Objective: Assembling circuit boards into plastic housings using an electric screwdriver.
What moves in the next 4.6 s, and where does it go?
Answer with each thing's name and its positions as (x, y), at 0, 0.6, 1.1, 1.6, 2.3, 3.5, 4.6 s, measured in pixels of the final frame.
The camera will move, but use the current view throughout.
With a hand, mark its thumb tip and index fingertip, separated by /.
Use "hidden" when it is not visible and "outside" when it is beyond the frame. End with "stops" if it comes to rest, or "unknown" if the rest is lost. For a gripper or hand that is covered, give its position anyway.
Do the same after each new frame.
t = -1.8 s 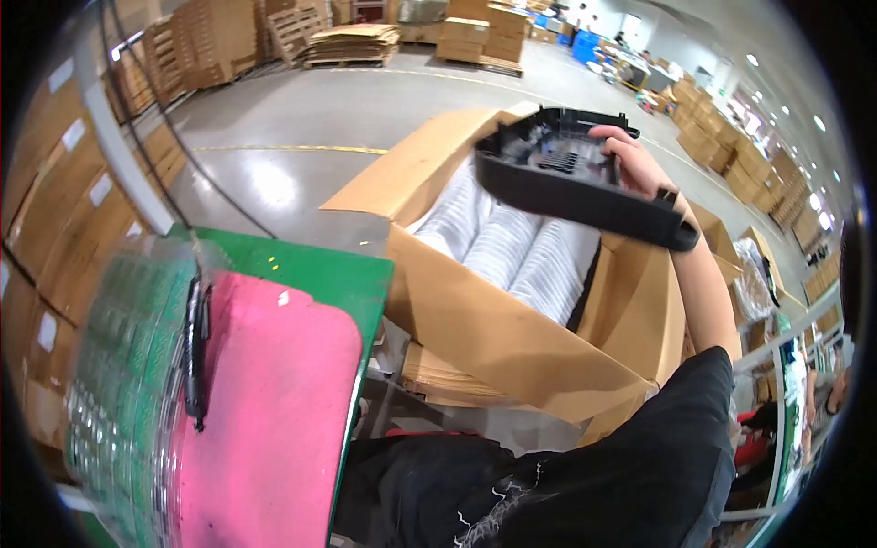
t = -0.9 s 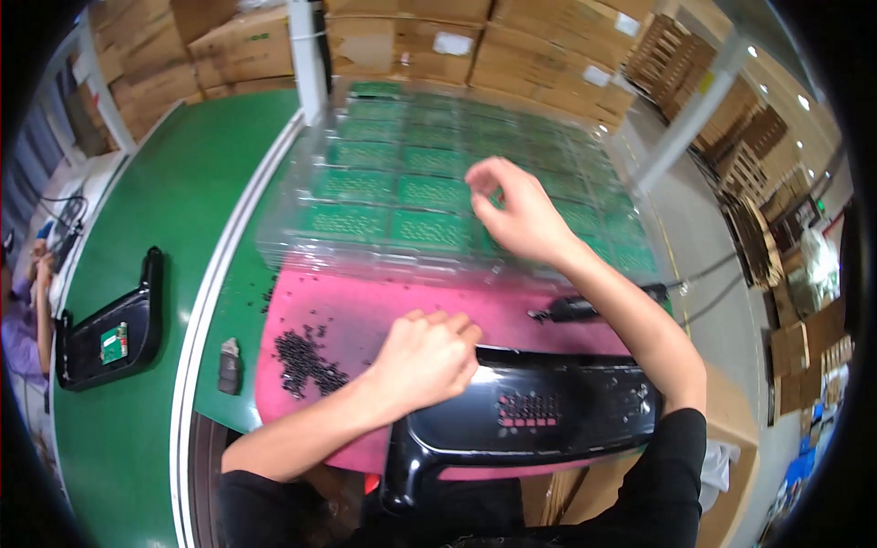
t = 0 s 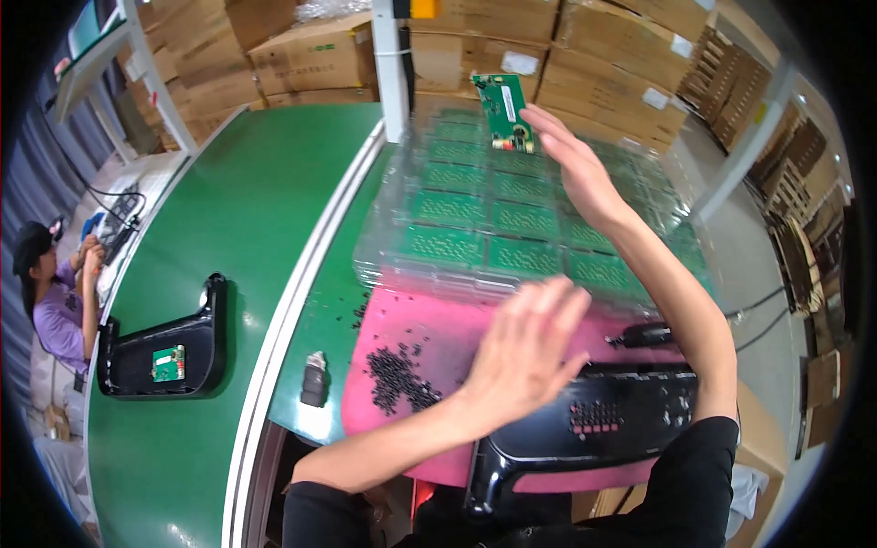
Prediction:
green circuit board: (504, 112) (610, 466) (609, 461) (602, 414) (592, 413) stops
black electric screwdriver: (655, 334) (655, 334) (655, 334) (655, 334) (655, 334) (667, 330) (675, 406)
left hand: (571, 356)/(570, 304) (552, 472)/(593, 448) (548, 489)/(593, 435) (542, 441)/(572, 390) (534, 442)/(565, 390) (537, 438)/(567, 382) (562, 424)/(564, 419)
right hand: (548, 143)/(532, 115) (604, 470)/(636, 430) (634, 461)/(632, 448) (612, 448)/(628, 401) (606, 441)/(621, 398) (697, 335)/(711, 315) (751, 390)/(712, 377)

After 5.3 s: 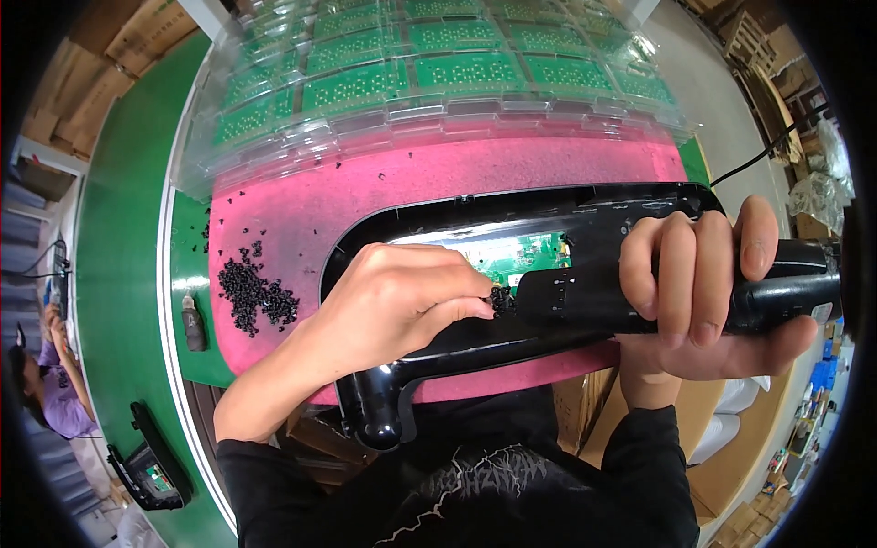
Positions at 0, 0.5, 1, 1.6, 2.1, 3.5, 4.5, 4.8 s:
black electric screwdriver: (665, 290) (708, 242) (706, 199) (704, 198) (710, 201) (678, 266) (708, 200) (705, 195)
left hand: (480, 309)/(478, 292) (478, 300)/(461, 288) (480, 311)/(469, 295) stops
right hand: (812, 336)/(761, 263) (811, 293)/(745, 210) (771, 216)/(682, 165) (770, 207)/(677, 156) (773, 214)/(681, 156) (808, 295)/(750, 231) (743, 194)/(664, 154) (722, 200)/(651, 156)

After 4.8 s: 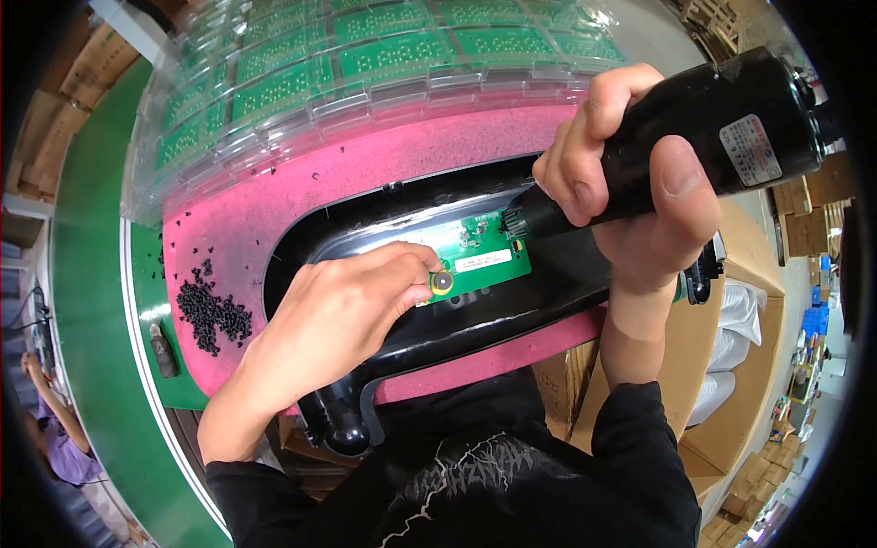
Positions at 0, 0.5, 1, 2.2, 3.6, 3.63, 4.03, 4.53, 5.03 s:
black electric screwdriver: (662, 151) (655, 156) (637, 254) (596, 214) (611, 254) (611, 257) (583, 271) (580, 264) (566, 276)
left hand: (423, 294)/(412, 290) (426, 290)/(417, 285) (434, 303)/(436, 285) (386, 235)/(373, 243) (421, 295)/(406, 277) (415, 287)/(400, 271) (414, 266)/(403, 262) (407, 257)/(395, 257) (409, 259)/(399, 255)
right hand: (679, 152)/(589, 112) (684, 176)/(580, 120) (809, 272)/(733, 211) (734, 242)/(576, 149) (750, 384)/(605, 231) (726, 411)/(576, 239) (561, 473)/(495, 249) (658, 425)/(538, 244) (451, 480)/(455, 252)

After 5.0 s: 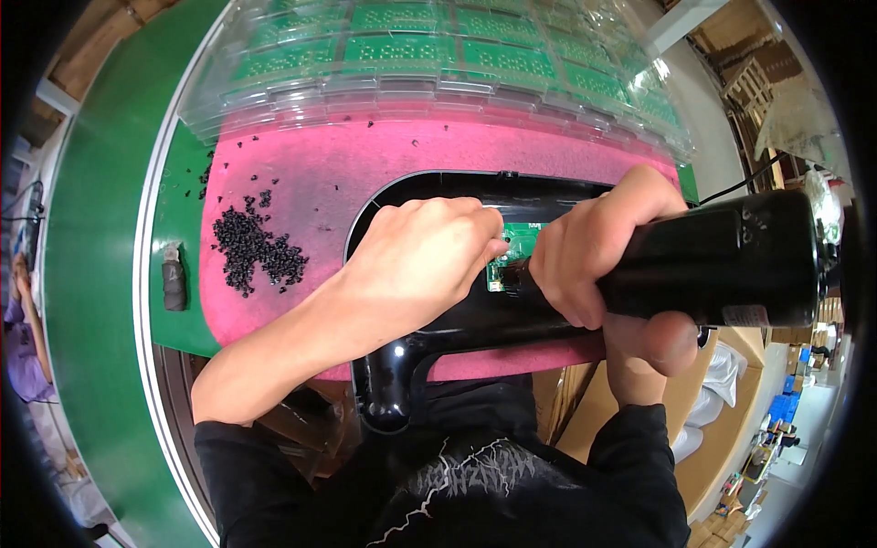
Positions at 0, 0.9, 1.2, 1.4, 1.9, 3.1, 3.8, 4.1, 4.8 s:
black plastic housing: (532, 263) (532, 263) (532, 263) (532, 263) (547, 262) (59, 267) (69, 377) (69, 377) hidden
green circuit board: (521, 252) (521, 252) (521, 252) (521, 252) (542, 255) (70, 284) (79, 384) (79, 384) hidden
black electric screwdriver: (678, 267) (733, 284) (718, 250) (717, 251) (715, 242) (653, 172) stops
clear plastic tray: (455, 48) (455, 48) (455, 48) (455, 48) (455, 48) (455, 48) (466, 2) outside (833, 370)
left hand: (489, 245)/(477, 240) (482, 303)/(517, 225) (471, 299)/(506, 229) (471, 300)/(506, 231) (486, 249)/(508, 188) (110, 384)/(89, 355) (100, 400)/(86, 414) (229, 454)/(123, 370) (553, 379)/(545, 369)
right hand: (686, 359)/(607, 234) (812, 351)/(772, 258) (767, 273)/(704, 208) (759, 277)/(692, 211) (766, 272)/(690, 210) (657, 171)/(688, 136) (632, 84)/(652, 60) unknown

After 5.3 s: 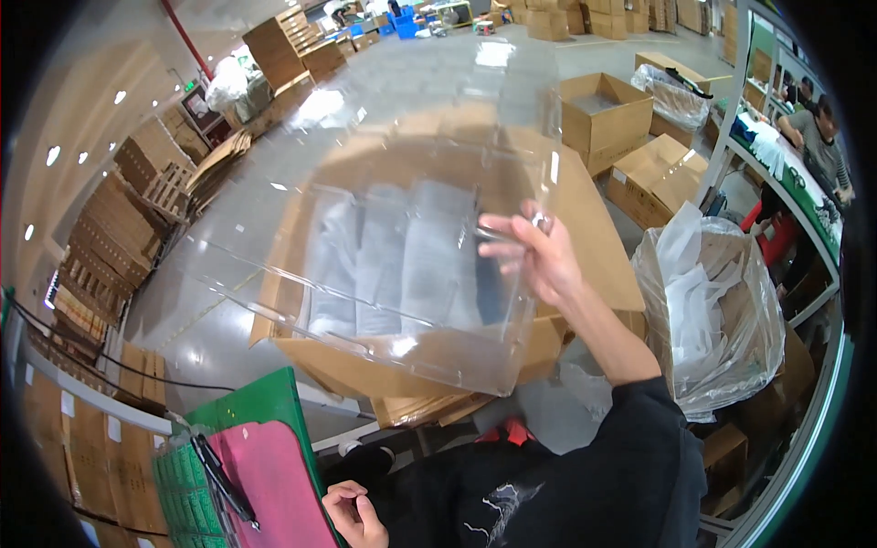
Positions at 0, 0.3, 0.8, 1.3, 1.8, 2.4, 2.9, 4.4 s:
clear plastic tray: (384, 226) (509, 143) (582, 93) (582, 93) (582, 93) (582, 93) hidden hidden
black plastic housing: (491, 281) (491, 281) (491, 281) (491, 281) (494, 256) (364, 221) (244, 476) (314, 539)
green circuit board: (242, 525) (242, 525) (242, 525) (242, 525) (242, 525) (242, 525) (242, 525) (307, 535)
left hand: (361, 496)/(352, 494) (352, 465)/(344, 456) (353, 460)/(355, 453) (338, 501)/(338, 494) (350, 502)/(351, 498) (357, 489)/(336, 484) outside outside
right hand: (516, 220)/(522, 219) (579, 130)/(567, 132) (516, 131)/(517, 129) (424, 283)/(430, 238) (485, 237)/(498, 262) (356, 146)/(361, 158) (286, 457)/(262, 481) outside

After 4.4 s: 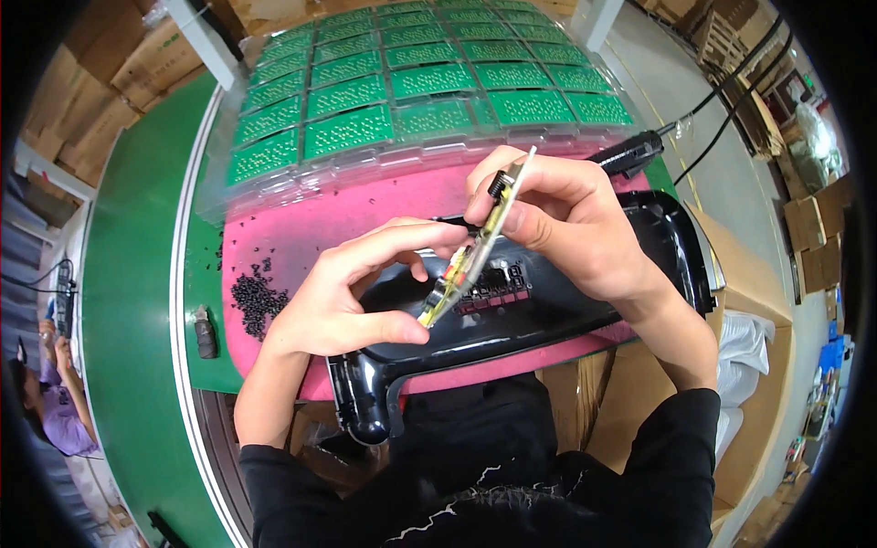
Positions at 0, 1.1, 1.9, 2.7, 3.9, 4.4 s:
black electric screwdriver: (617, 158) (617, 158) (617, 158) (617, 158) (602, 139) (622, 261)
green circuit board: (480, 240) (503, 352) (488, 281) stops
left hand: (432, 341)/(448, 225) (436, 374)/(468, 312) (438, 330)/(444, 264) (448, 323)/(452, 262) (283, 235)/(284, 230) (436, 298)/(443, 283)
right hand: (503, 222)/(471, 210) (562, 367)/(563, 323) (545, 311)/(539, 254) (551, 303)/(546, 253) (603, 110)/(589, 93) (767, 248)/(708, 197)

